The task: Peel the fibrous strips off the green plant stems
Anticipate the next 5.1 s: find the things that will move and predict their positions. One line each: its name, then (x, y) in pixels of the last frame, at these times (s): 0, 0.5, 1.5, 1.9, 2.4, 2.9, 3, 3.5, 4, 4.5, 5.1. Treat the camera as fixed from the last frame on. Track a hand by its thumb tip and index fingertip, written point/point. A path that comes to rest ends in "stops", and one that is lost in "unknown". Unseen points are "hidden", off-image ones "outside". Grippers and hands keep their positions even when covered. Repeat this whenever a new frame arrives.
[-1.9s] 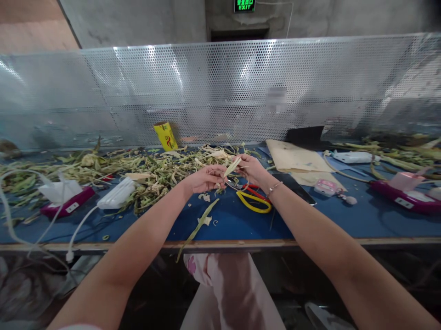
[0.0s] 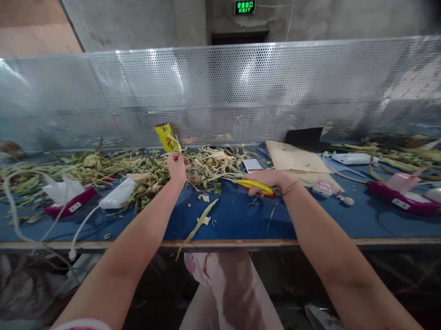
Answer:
scissors with red and yellow handles: (247, 185) (232, 164) (225, 170) stops
short pale green stem piece: (177, 149) (190, 150) (197, 150) (200, 150) (200, 151) (198, 150) (196, 149) (196, 150) (197, 150) stops
left hand: (183, 154)/(180, 155) (192, 155)/(190, 157) (195, 157)/(195, 158) (198, 158)/(197, 159) (199, 158)/(198, 159) (198, 157)/(197, 157) (198, 156)/(196, 156) (199, 155)/(195, 156) (200, 156)/(196, 158) (200, 157)/(197, 158) (199, 159)/(199, 160)
right hand: (250, 193)/(246, 189) (230, 169)/(231, 157) (224, 177)/(224, 163) (226, 176)/(224, 162) (227, 174)/(224, 162) (229, 172)/(227, 162) stops

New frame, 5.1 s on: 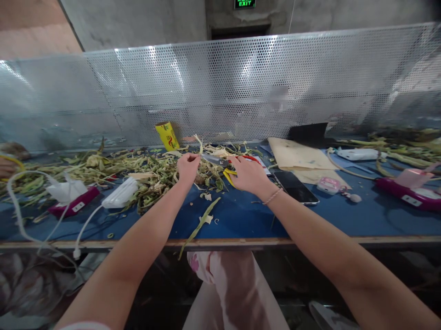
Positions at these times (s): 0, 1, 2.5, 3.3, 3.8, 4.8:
scissors with red and yellow handles: (228, 167) (227, 169) (229, 175) (232, 183) (238, 191) (238, 191)
short pale green stem piece: (201, 149) (201, 150) (207, 156) (192, 146) (206, 150) (226, 161)
left hand: (200, 157)/(200, 158) (200, 158)/(199, 158) (205, 163)/(205, 163) (192, 152)/(192, 152) (208, 158)/(207, 157) (223, 171)/(222, 169)
right hand: (231, 173)/(229, 158) (229, 175)/(228, 161) (232, 179)/(233, 172) (239, 182)/(227, 174) (234, 172)/(232, 168) (225, 167)/(226, 169)

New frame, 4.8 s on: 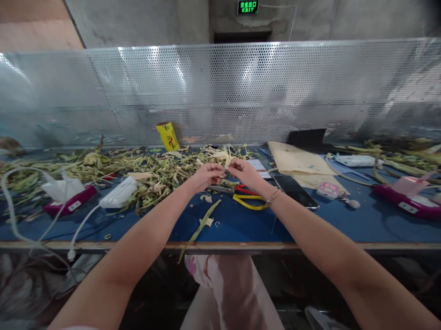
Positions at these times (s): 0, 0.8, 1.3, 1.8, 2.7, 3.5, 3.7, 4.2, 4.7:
short pale green stem piece: (227, 163) (218, 174) (216, 171) (228, 164) (229, 167) (231, 165) (233, 164) (231, 165) (229, 163)
left hand: (225, 173)/(223, 171) (216, 163)/(219, 167) (206, 152)/(213, 157) (225, 163)/(223, 163) (230, 174)/(225, 170) (228, 166)/(225, 167) (230, 170)/(227, 168) (228, 171)/(224, 169) (225, 169)/(220, 166)
right hand: (227, 169)/(228, 171) (218, 188)/(222, 180) (219, 178)/(219, 184) (224, 167)/(225, 175) (227, 167)/(232, 170) (230, 165)/(233, 166) (231, 166)/(234, 163) (226, 168)/(231, 161) (228, 165)/(234, 158)

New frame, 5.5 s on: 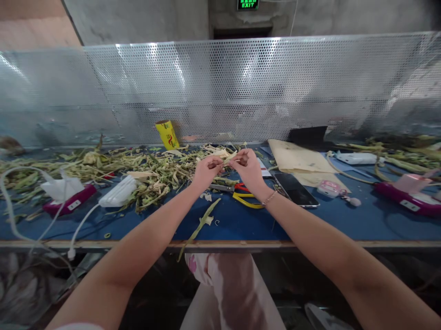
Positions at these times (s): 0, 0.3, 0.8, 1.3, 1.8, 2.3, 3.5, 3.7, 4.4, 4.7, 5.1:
short pale green stem piece: (229, 160) (227, 161) (226, 160) (229, 160) (231, 161) (227, 162) (231, 167) (231, 168) (229, 169) (230, 169) (233, 161)
left hand: (226, 165)/(221, 164) (226, 166)/(224, 165) (222, 161)/(220, 162) (226, 164)/(224, 162) (228, 168)/(225, 164) (222, 167)/(223, 164) (228, 170)/(230, 169) (227, 171)/(229, 171) (230, 170)/(228, 173) (232, 171)/(228, 173) (228, 171)/(226, 169)
right hand: (230, 161)/(238, 155) (227, 165)/(230, 157) (232, 161)/(232, 153) (229, 162)/(230, 160) (237, 157)/(237, 157) (231, 164)/(226, 165) (232, 170)/(231, 174) (232, 170)/(230, 173) (233, 169)/(228, 172) (232, 170)/(227, 174) (235, 158)/(235, 154)

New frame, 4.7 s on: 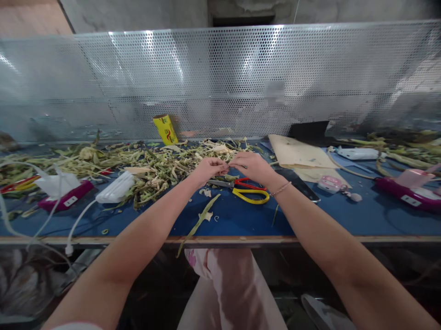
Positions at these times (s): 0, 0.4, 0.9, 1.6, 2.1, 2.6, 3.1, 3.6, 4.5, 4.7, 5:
short pale green stem piece: (229, 165) (233, 156) (231, 151) (230, 153) (227, 151) (227, 152) (230, 153) (234, 153) (225, 158) (223, 159) (232, 154)
left hand: (231, 167)/(228, 168) (228, 167)/(225, 164) (226, 161)/(224, 161) (226, 160)/(225, 160) (224, 159)/(221, 156) (222, 159)/(219, 155) (226, 161)/(224, 158) (226, 159)/(223, 158) (224, 157)/(222, 155) (225, 158)/(222, 156) (229, 160)/(226, 155)
right hand: (231, 166)/(226, 169) (235, 154)/(234, 149) (238, 151)/(239, 144) (238, 152)/(233, 143) (235, 154)/(227, 144) (234, 154)/(230, 148) (234, 152)/(237, 147) (233, 153)/(244, 143) (226, 166)/(225, 171) (226, 164)/(225, 167) (237, 149)/(239, 146)

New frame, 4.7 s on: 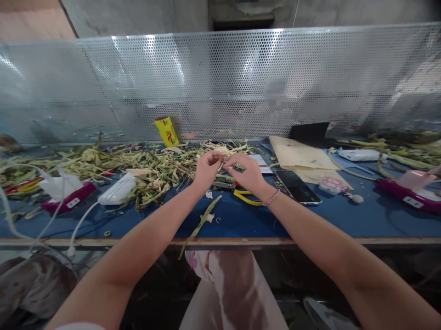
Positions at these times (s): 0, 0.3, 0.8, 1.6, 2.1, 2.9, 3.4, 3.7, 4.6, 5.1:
short pale green stem piece: (225, 160) (234, 155) (235, 155) (234, 156) (231, 157) (228, 158) stops
left hand: (227, 159)/(224, 157) (231, 162)/(227, 157) (234, 164)/(231, 160) (232, 164)/(229, 160) (232, 165)/(229, 160) (229, 162)/(228, 159) (228, 155)/(225, 158) (224, 155)/(223, 158) (230, 159)/(227, 159) (225, 155)/(228, 159)
right hand: (227, 165)/(227, 169) (239, 151)/(241, 148) (236, 153)/(241, 145) (235, 154)/(240, 146) (234, 156)/(235, 156) (230, 162)/(228, 163) (228, 163)/(232, 166) (227, 165)/(229, 166) stops

